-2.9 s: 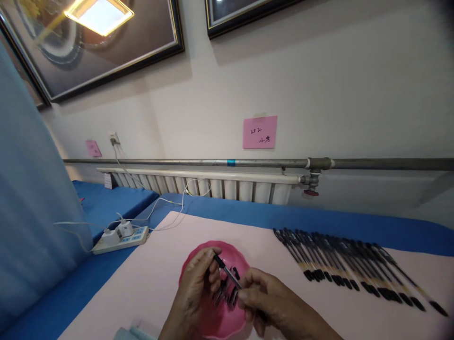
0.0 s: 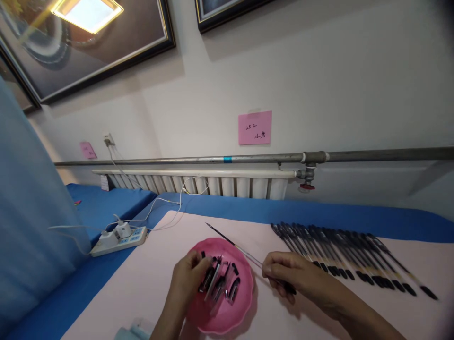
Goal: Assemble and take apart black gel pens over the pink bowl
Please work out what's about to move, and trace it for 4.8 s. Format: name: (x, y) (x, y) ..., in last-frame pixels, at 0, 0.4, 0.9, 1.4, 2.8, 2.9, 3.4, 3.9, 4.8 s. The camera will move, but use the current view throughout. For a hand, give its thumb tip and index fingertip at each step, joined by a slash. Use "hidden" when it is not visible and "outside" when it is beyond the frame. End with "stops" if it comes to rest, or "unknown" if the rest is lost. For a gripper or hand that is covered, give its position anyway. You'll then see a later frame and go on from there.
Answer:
black gel pen: (260, 265) (251, 278) (259, 269) (260, 252) (258, 256) (258, 256) (256, 257) hidden hidden
thin black pen refill: (220, 233) (210, 246) (198, 248) (203, 273) (203, 273) (203, 273) hidden hidden hidden
left hand: (212, 254)/(201, 268) (218, 250)/(224, 256) (201, 252)/(199, 268) (250, 280)/(243, 284) (254, 274)/(246, 285) (254, 278)/(246, 290) (227, 258)/(222, 278) (216, 269)/(216, 276) (205, 278)/(206, 270)
right hand: (263, 267)/(270, 279) (255, 281)/(261, 291) (260, 268)/(263, 278) (254, 256)/(257, 263) (250, 261)/(255, 266) (250, 262)/(255, 267) (249, 260)/(255, 270) (291, 256)/(284, 256) (291, 260)/(284, 258)

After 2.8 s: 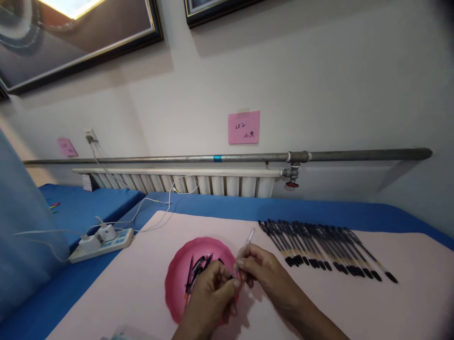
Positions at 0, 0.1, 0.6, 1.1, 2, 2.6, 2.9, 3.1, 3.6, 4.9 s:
black gel pen: (274, 242) (274, 242) (274, 242) (274, 242) (268, 246) (228, 276) (220, 290) (236, 285) (229, 289) (223, 282)
black pen cap: hidden hidden hidden hidden (257, 228) (206, 249) (197, 255) (177, 254) hidden hidden
left hand: (240, 271)/(232, 282) (240, 274)/(233, 288) (214, 256)/(209, 277) (204, 268)/(204, 275) (193, 278)/(194, 270) (201, 246)/(207, 252) (195, 243)/(194, 259) (184, 242)/(184, 258) (213, 254)/(218, 261) (201, 245)/(204, 247)
right hand: (237, 258)/(242, 263) (236, 259)/(241, 264) (236, 257)/(241, 267) (276, 251)/(269, 251) (276, 255)/(269, 253) (246, 286)/(233, 281) (233, 301)/(231, 309) (243, 291)/(239, 299) (237, 293)/(239, 303) (226, 272)/(227, 289)

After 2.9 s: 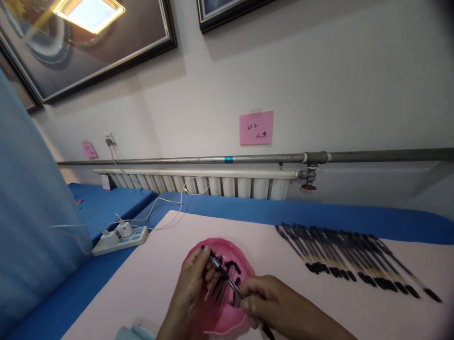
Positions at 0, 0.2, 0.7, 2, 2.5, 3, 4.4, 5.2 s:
black gel pen: (237, 291) (253, 287) (246, 291) (240, 283) (239, 283) (246, 272) (252, 260) (254, 259)
black pen cap: (211, 256) (191, 254) hidden hidden hidden hidden hidden hidden
left hand: (209, 244)/(207, 259) (197, 242)/(197, 258) (227, 256)/(232, 263) (214, 246)/(217, 248) (212, 246)/(214, 249) (222, 253)/(220, 259) (252, 280)/(245, 294) (257, 281)/(245, 291)
right hand: (248, 305)/(246, 313) (258, 296)/(254, 303) (252, 297)/(255, 307) (240, 274)/(241, 292) (242, 287)/(244, 290) (249, 275)/(251, 279) (250, 263)/(255, 275) (250, 262)/(257, 273)

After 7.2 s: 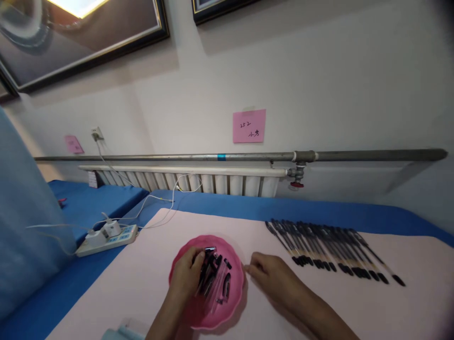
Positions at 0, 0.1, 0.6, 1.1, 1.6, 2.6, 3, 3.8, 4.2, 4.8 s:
black gel pen: (282, 243) (282, 243) (277, 249) (222, 285) (236, 277) (229, 286) (231, 282) (237, 272) (249, 262) (226, 276)
thin black pen refill: hidden hidden hidden hidden hidden hidden hidden hidden (218, 243) (199, 242)
black pen cap: hidden hidden (262, 231) (206, 252) (187, 258) hidden hidden hidden (190, 260) (190, 260)
left hand: (202, 250)/(208, 251) (201, 251)/(207, 251) (198, 254)/(205, 252) (209, 244)/(214, 252) (197, 252)/(195, 253) (210, 244)/(214, 249) (208, 244)/(213, 247) (196, 242)/(192, 261) (186, 241)/(186, 254) (217, 250)/(218, 259)
right hand: (251, 262)/(257, 275) (271, 252)/(270, 260) (282, 252)/(274, 251) (235, 296)/(236, 303) (241, 281)/(244, 288) (231, 284)/(232, 300) (231, 276)/(230, 289) (240, 276)/(246, 279) (255, 266)/(259, 267) (233, 284)/(233, 287)

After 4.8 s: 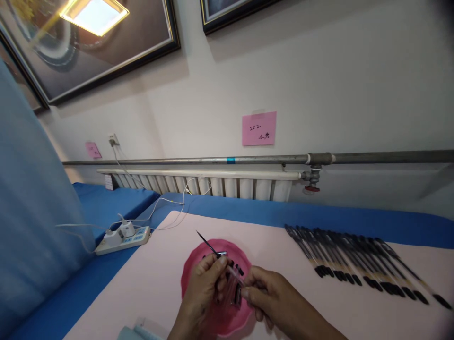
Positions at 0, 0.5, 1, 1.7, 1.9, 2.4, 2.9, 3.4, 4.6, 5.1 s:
black gel pen: (240, 282) (259, 269) (252, 260) (252, 263) (251, 265) (248, 262) (252, 264) (252, 261) (252, 260) (253, 268)
thin black pen refill: (210, 246) (182, 244) (246, 280) (244, 281) (244, 281) hidden hidden hidden hidden hidden
left hand: (229, 256)/(229, 264) (194, 240)/(195, 247) (252, 293)/(251, 307) (214, 271)/(217, 272) (232, 275)/(236, 280) (249, 290)/(241, 298) (246, 274)/(252, 294) (247, 277)/(243, 289) (257, 286)/(243, 292) (227, 268)/(220, 282)
right hand: (246, 291)/(245, 295) (259, 270)/(260, 277) (254, 261)/(250, 266) (248, 264)/(249, 274) (247, 262)/(250, 275) (245, 264)/(245, 271) (250, 259)/(245, 265) (249, 260)/(250, 271) (249, 259)/(251, 270) (250, 264)/(261, 279)

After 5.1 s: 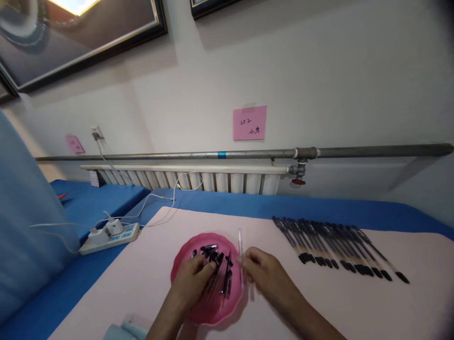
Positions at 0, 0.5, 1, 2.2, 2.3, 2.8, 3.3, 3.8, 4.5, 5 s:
black gel pen: (241, 259) (228, 287) hidden hidden hidden hidden hidden hidden hidden hidden
black gel pen: (288, 240) (288, 240) (288, 240) (243, 279) (242, 279) (236, 290) (230, 277) (231, 280) (240, 273) (233, 288)
left hand: (216, 260)/(209, 274) (214, 267)/(216, 271) (222, 284)/(226, 281) (205, 254)/(201, 250) (211, 251)/(210, 247) (215, 247)/(218, 251) (207, 242)/(210, 246) (208, 242)/(211, 247) (206, 245)/(202, 244) (198, 238)/(197, 250)
right hand: (239, 255)/(248, 269) (232, 273)/(236, 290) (298, 249)/(288, 247) (250, 284)/(249, 290) (244, 283)/(247, 291) (239, 300)/(242, 294) (229, 280)/(231, 284) (229, 271)/(229, 287) (235, 268)/(240, 277) (234, 286)/(235, 293)

